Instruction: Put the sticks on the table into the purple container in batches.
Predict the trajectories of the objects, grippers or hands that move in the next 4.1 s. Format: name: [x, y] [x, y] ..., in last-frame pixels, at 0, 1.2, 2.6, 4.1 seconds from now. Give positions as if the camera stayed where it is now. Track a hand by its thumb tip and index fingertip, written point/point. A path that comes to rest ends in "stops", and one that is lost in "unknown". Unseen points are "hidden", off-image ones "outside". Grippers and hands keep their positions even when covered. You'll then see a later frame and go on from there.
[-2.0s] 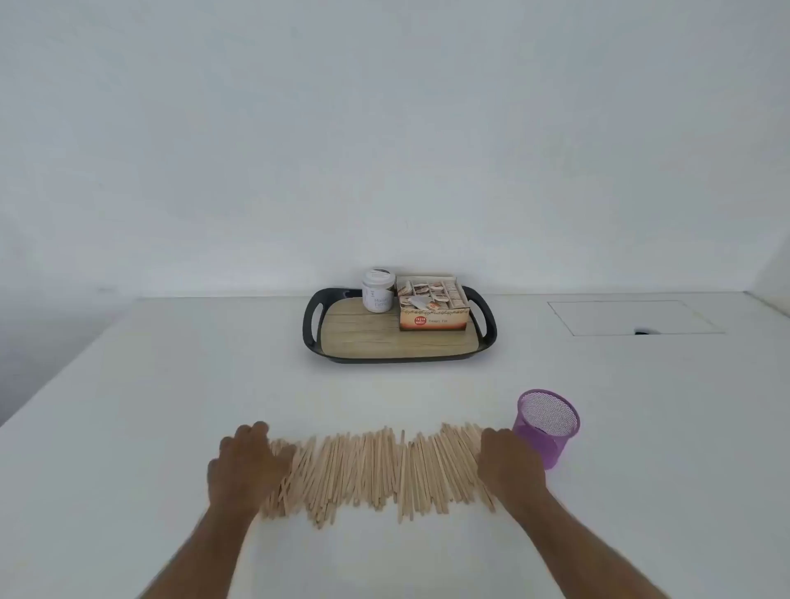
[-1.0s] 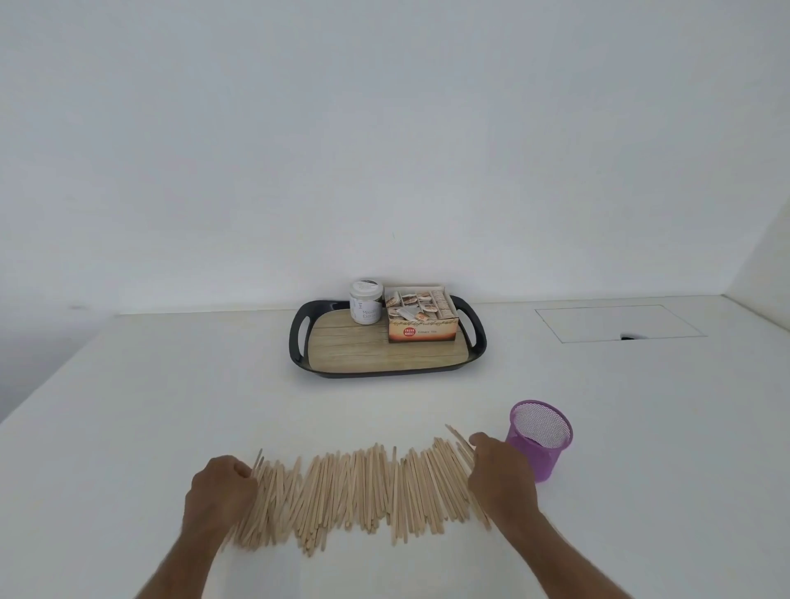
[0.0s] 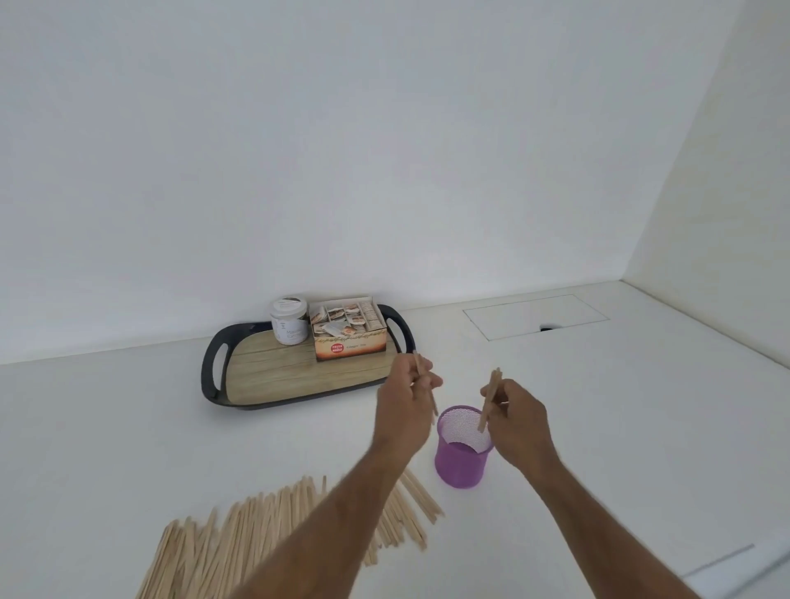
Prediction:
left hand: [416, 379]/[429, 370] [407, 479]/[375, 475] [378, 464]/[380, 462] [400, 433]/[388, 433]
right hand: [497, 400]/[486, 398] [419, 491]/[420, 488] [419, 478]/[422, 482] [408, 473]/[418, 460]

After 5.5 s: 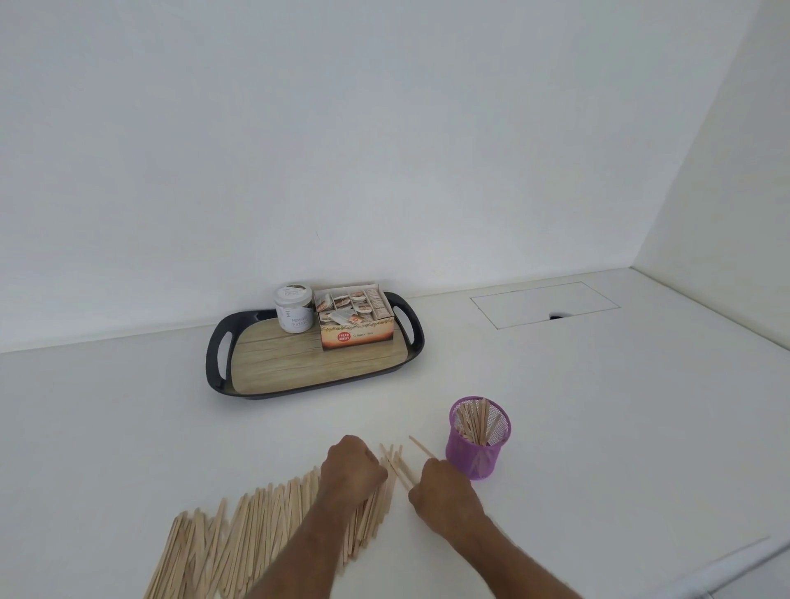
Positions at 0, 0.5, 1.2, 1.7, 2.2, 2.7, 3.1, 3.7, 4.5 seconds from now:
bunch of wooden sticks: [405, 473] [443, 429] hidden hidden hidden hidden hidden hidden hidden
bunch of wooden sticks: hidden hidden hidden hidden hidden hidden hidden [372, 471] [409, 423]
bunch of wooden sticks: hidden hidden hidden hidden hidden [405, 469] [399, 468] [396, 473] [441, 425]
left hand: [370, 478]/[376, 480] [419, 408]/[418, 396] [466, 386]/[457, 377] [392, 468]/[375, 450] [396, 478]/[385, 471] [379, 478]/[379, 472] [374, 479]/[379, 477] [368, 473]/[374, 466] [405, 396]/[409, 385]
right hand: [421, 484]/[422, 487] [453, 444]/[452, 452] [494, 403]/[485, 401] [395, 483]/[414, 461] [420, 474]/[416, 471] [415, 481]/[415, 479] [395, 475]/[407, 477] [406, 483]/[405, 478] [445, 435]/[443, 445]

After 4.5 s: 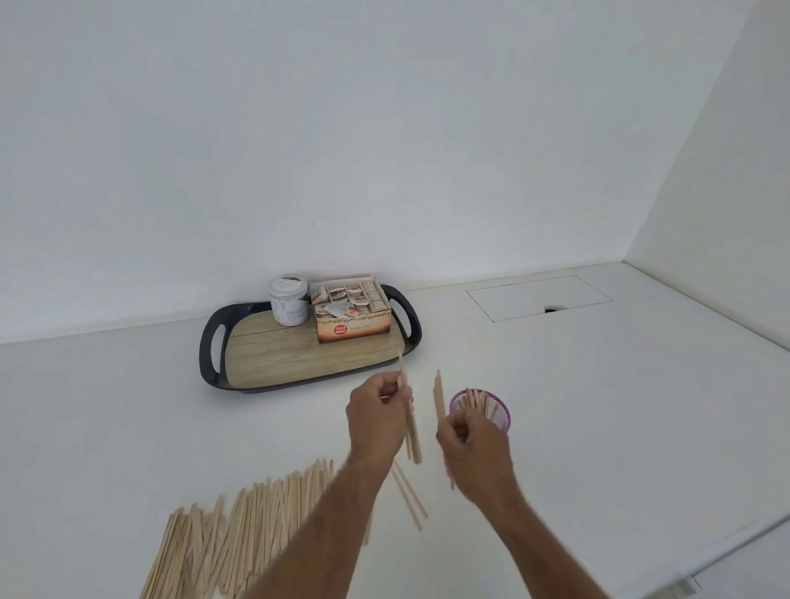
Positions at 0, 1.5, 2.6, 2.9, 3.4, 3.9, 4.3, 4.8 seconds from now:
bunch of wooden sticks: hidden hidden hidden hidden [359, 448] [445, 387] [482, 378] [481, 411]
bunch of wooden sticks: hidden [404, 491] [378, 477] [378, 473] [386, 464] [480, 370] [499, 386] [493, 418]
left hand: [405, 389]/[409, 378] [379, 454]/[356, 444] [344, 480]/[344, 474] [346, 482]/[348, 477] [359, 452]/[362, 446] [450, 365]/[449, 358] [481, 362]/[481, 356] [478, 396]/[478, 382]
right hand: [446, 427]/[445, 438] [394, 478]/[413, 470] [392, 486]/[393, 491] [394, 479]/[392, 474] [395, 469]/[401, 471] [483, 375]/[484, 383] [503, 385]/[502, 385] [506, 407]/[495, 402]

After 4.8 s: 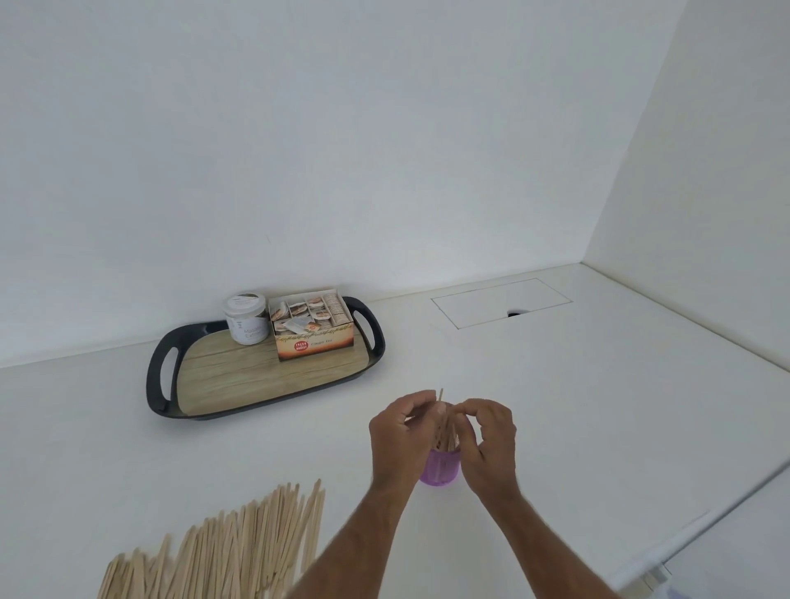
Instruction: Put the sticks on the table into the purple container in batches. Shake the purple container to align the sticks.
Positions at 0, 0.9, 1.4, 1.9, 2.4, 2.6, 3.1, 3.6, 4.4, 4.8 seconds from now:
purple mesh container: [441, 459] [422, 438] [420, 437] [424, 434] [432, 425] [436, 420] [440, 417] [443, 420] [438, 416] [411, 426]
left hand: [437, 408]/[435, 394] [97, 536]/[61, 527] [55, 581]/[26, 559] [53, 580]/[24, 560] [60, 578]/[24, 558] stops
right hand: [465, 417]/[454, 413] [407, 464]/[438, 416] [403, 457]/[438, 417] [404, 457]/[439, 415] [408, 446]/[452, 412] [409, 443]/[454, 409] [408, 441]/[451, 409] [411, 441]/[454, 413] [409, 437]/[451, 408] [397, 450]/[434, 408]

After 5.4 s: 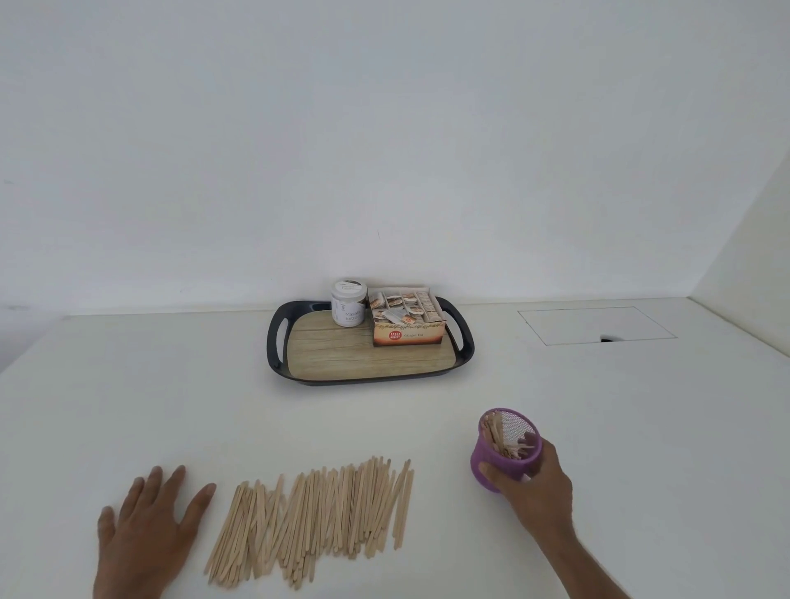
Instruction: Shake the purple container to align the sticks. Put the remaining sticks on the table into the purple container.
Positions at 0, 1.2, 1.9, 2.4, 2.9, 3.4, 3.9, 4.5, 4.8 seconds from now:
bunch of wooden sticks: hidden hidden hidden hidden [382, 452] [485, 400] [509, 427] hidden hidden
bunch of wooden sticks: hidden hidden [411, 510] [405, 486] [419, 457] [522, 403] [523, 416] hidden hidden
left hand: [207, 491]/[178, 470] [371, 481]/[348, 476] [353, 497]/[352, 490] [351, 493]/[357, 491] [388, 450]/[390, 439] [484, 392]/[486, 381] [512, 417]/[511, 405] [447, 413]/[446, 406] [394, 530]/[371, 515]
right hand: [482, 469]/[521, 437] [384, 482]/[420, 492] [416, 490]/[416, 485] [414, 495]/[419, 494] [421, 461]/[430, 473] [523, 401]/[527, 407] [520, 416]/[520, 415] [517, 428]/[512, 422] [439, 467]/[443, 465]

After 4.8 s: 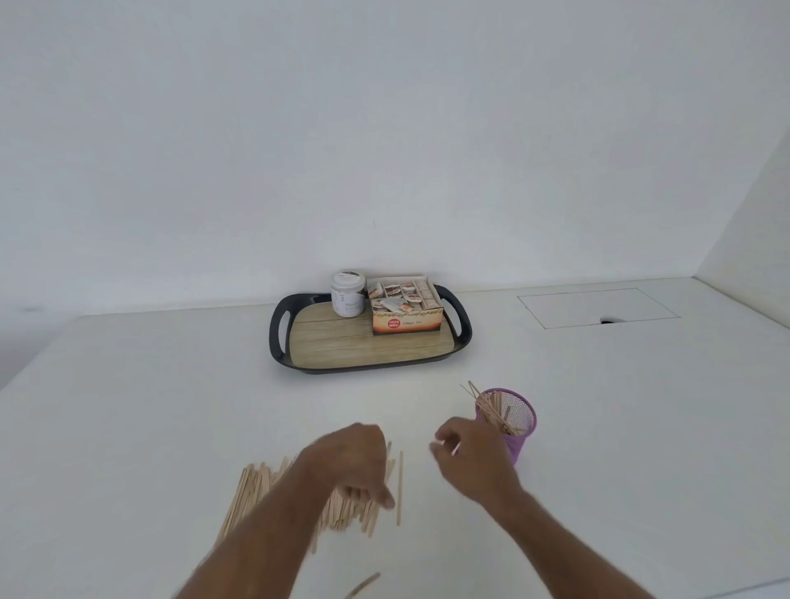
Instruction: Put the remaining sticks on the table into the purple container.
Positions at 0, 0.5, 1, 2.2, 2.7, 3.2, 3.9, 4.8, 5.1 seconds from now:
bunch of wooden sticks: hidden hidden hidden [365, 474] [409, 424] [474, 375] [497, 404] hidden hidden
bunch of wooden sticks: hidden hidden [385, 466] [400, 474] [438, 434] [535, 365] [513, 405] hidden hidden
left hand: [390, 504]/[369, 492] [349, 591]/[337, 549] [347, 561]/[345, 537] [362, 477]/[357, 472] [418, 417]/[414, 405] [472, 370]/[471, 362] [502, 398]/[496, 384] [269, 432]/[251, 414] [221, 470]/[209, 439]
right hand: [433, 445]/[437, 443] [358, 482]/[406, 478] [403, 476]/[403, 472] [410, 478]/[417, 480] [439, 427]/[441, 431] [536, 365]/[535, 348] [525, 409]/[519, 394] [471, 458]/[520, 410] [467, 440]/[509, 404]

